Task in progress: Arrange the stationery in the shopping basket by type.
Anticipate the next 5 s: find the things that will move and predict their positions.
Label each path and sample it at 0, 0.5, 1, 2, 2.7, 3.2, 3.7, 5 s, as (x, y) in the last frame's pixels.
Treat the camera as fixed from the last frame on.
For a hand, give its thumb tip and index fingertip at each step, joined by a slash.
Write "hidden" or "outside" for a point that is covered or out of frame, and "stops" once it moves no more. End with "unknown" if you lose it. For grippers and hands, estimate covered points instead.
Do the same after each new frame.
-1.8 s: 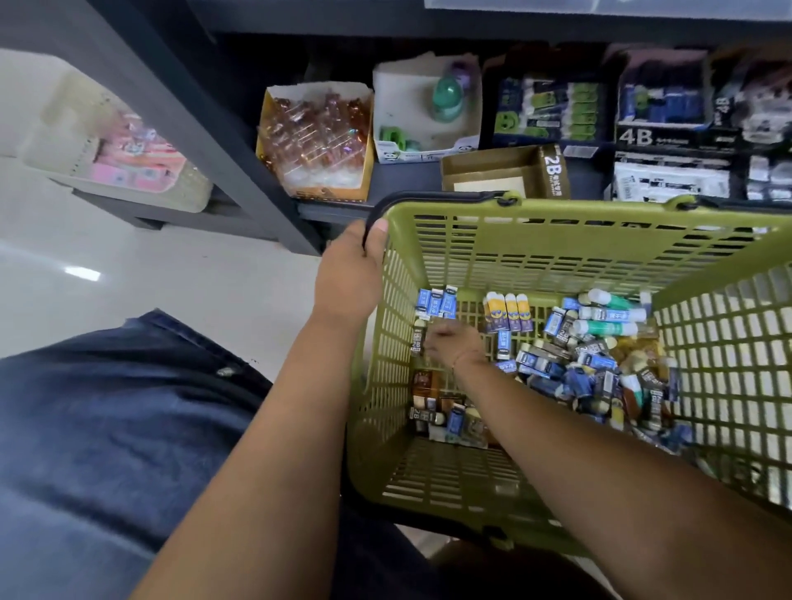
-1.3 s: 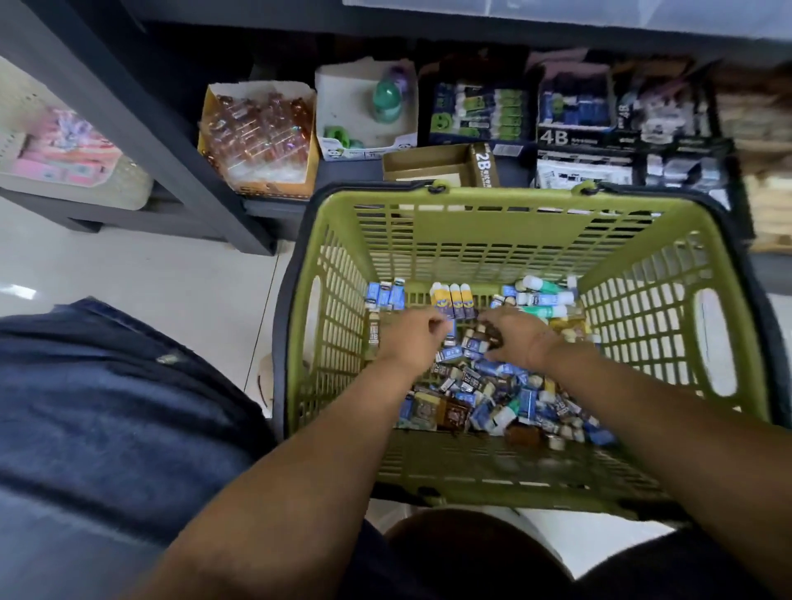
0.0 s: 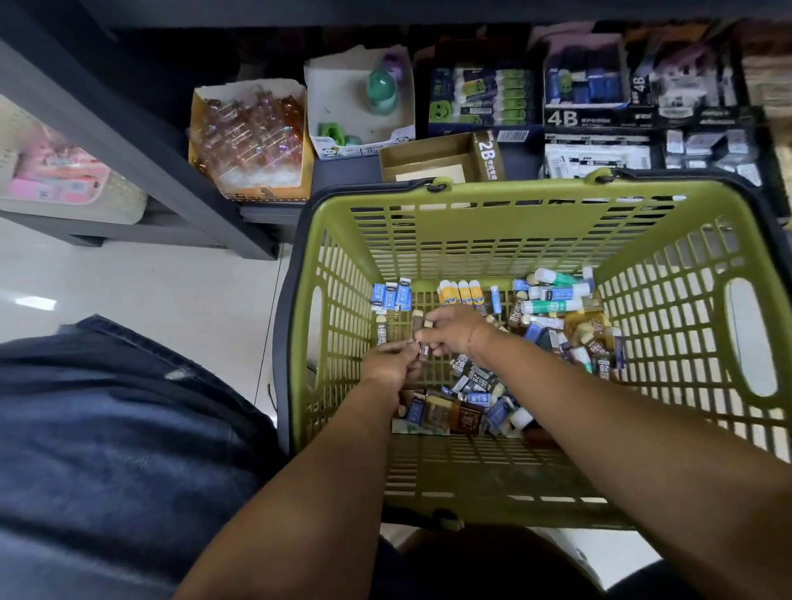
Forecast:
brown 2B eraser: (421, 330) (410, 334) (401, 330) (401, 334) (401, 334) hidden hidden hidden
brown 2B eraser: (410, 348) (394, 332) (390, 331) (390, 331) (390, 331) hidden hidden hidden
brown 2B eraser: hidden hidden hidden hidden (468, 343) (407, 332) (396, 333) (390, 330)
blue eraser: hidden hidden hidden (451, 336) (451, 336) (424, 323) (406, 314) (384, 290)
left hand: (418, 349)/(415, 348) (393, 343)/(391, 352) (403, 344)/(404, 349) (466, 358)/(453, 351) (431, 358)/(425, 351) (392, 337)/(400, 340) (396, 347)/(393, 353) (378, 347)/(382, 341)
right hand: (419, 342)/(427, 321) (419, 329)/(420, 316) (424, 333)/(414, 327) (487, 362)/(491, 338) (454, 348)/(471, 341) (408, 332)/(414, 339) (395, 325)/(407, 336) (380, 305)/(391, 284)

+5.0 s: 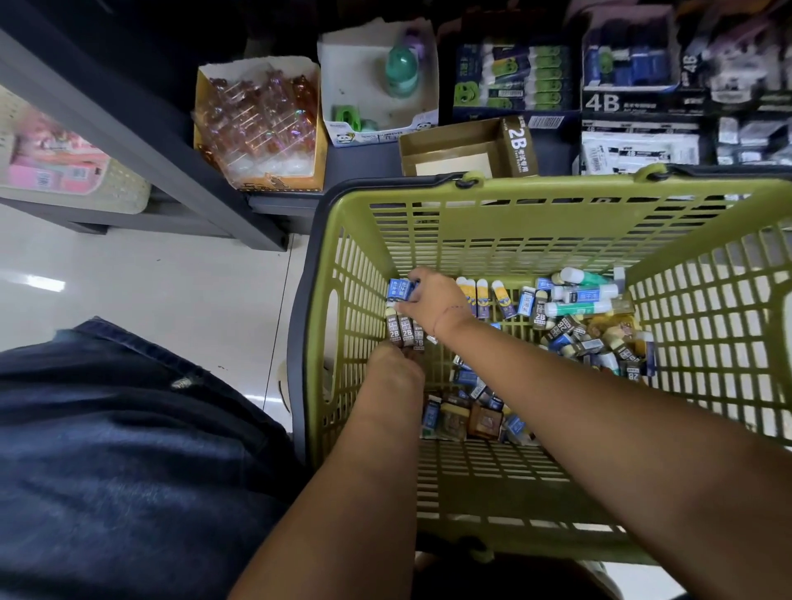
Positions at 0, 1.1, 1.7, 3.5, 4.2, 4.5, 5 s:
blue eraser: hidden (470, 348) (470, 351) (415, 288) stops
blue eraser: hidden (440, 328) (454, 343) (403, 289) stops
brown 2B eraser: hidden hidden hidden hidden (499, 369) (506, 371) (475, 325)
left hand: (392, 347)/(398, 341) (462, 362)/(455, 349) (451, 347)/(446, 354) (412, 302)/(404, 296) (483, 400)/(474, 378) (487, 400)/(474, 377) (471, 381)/(464, 381)
right hand: (396, 303)/(407, 280) (476, 371)/(478, 345) (458, 363)/(469, 326) (429, 292)/(418, 288) (494, 392)/(481, 363) (503, 396)/(493, 378) (483, 328)/(485, 323)

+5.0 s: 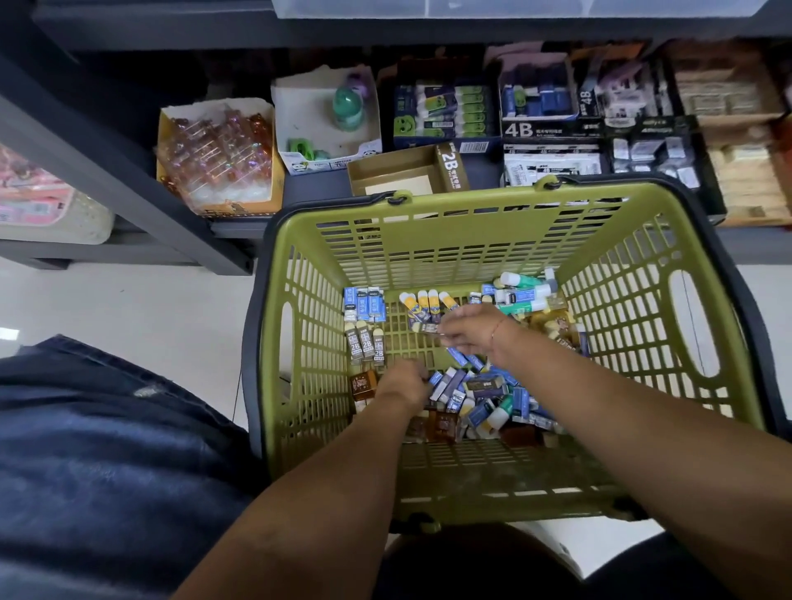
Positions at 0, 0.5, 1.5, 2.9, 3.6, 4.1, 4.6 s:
blue eraser: hidden hidden (438, 380) (405, 306) (412, 311) stops
left hand: (430, 382)/(425, 383) (421, 385)/(423, 381) (443, 388)/(436, 378) (415, 307)/(407, 308) (425, 311)/(423, 317) (418, 306)/(399, 304) (420, 307)/(401, 305)
right hand: (435, 330)/(438, 325) (384, 348)/(385, 346) (452, 387)/(445, 371) (456, 309)/(458, 314) (434, 293)/(433, 298) (434, 304)/(449, 310) (446, 303)/(450, 307)

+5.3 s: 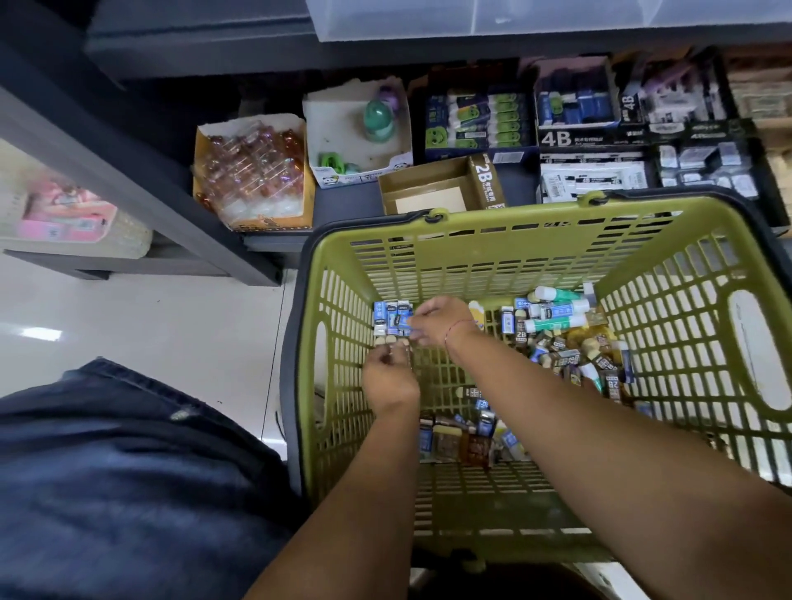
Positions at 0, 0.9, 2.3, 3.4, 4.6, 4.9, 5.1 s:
brown 2B eraser: hidden (474, 389) (421, 361) (421, 361) (419, 358) stops
blue eraser: hidden hidden (446, 374) (414, 320) (404, 317) stops
left hand: (394, 343)/(390, 348) (483, 421)/(471, 407) (450, 382)/(443, 376) (397, 347)/(394, 342) unknown
right hand: (409, 322)/(411, 321) (484, 403)/(476, 380) (455, 378)/(447, 362) (414, 312)/(419, 308) (417, 363)/(425, 354) (424, 361)/(432, 364) (431, 384)/(439, 389)

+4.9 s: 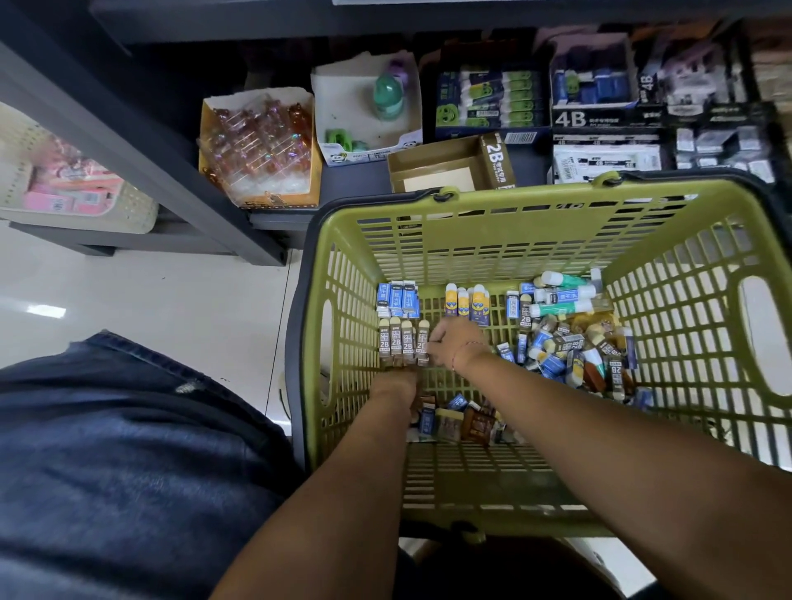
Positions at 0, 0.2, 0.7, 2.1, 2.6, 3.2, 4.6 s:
brown 2B eraser: hidden hidden hidden hidden hidden (475, 411) (442, 345)
yellowish block eraser: (448, 424) (448, 424) (466, 421) hidden hidden hidden hidden
right hand: (428, 342)/(435, 346) (434, 366)/(442, 371) (496, 447)/(479, 422) (503, 402)/(483, 378) (472, 433)/(443, 405) (478, 433)/(471, 406) (438, 345)/(442, 350)

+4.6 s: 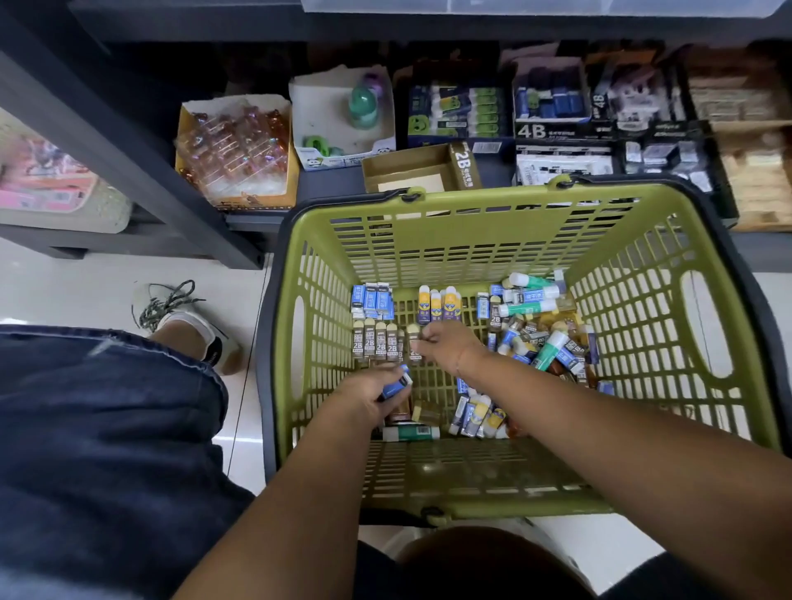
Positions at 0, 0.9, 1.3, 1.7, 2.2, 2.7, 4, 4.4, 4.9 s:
brown 2B eraser: (415, 341) (393, 338) stops
blue eraser: (396, 386) (401, 360) (392, 298) (358, 293) stops
blue eraser: hidden (393, 375) (374, 342) (367, 323) (387, 302) (371, 287) (368, 294) stops
blue eraser: hidden hidden (381, 367) (375, 354) (382, 348) (383, 341) hidden hidden hidden
left hand: (409, 369)/(409, 366) (401, 343)/(408, 347) (365, 330)/(385, 342) (358, 315)/(374, 334) (383, 316)/(391, 321) (385, 327)/(381, 321) (454, 375)/(449, 372) (490, 422)/(479, 393) (497, 438)/(476, 406)
right hand: (411, 343)/(416, 348) (404, 358)/(403, 351) (402, 299)/(404, 291) (370, 287)/(367, 283) (382, 306)/(393, 300) (378, 291)/(372, 290) (448, 370)/(439, 362) (501, 404)/(469, 375) (511, 409)/(481, 379)

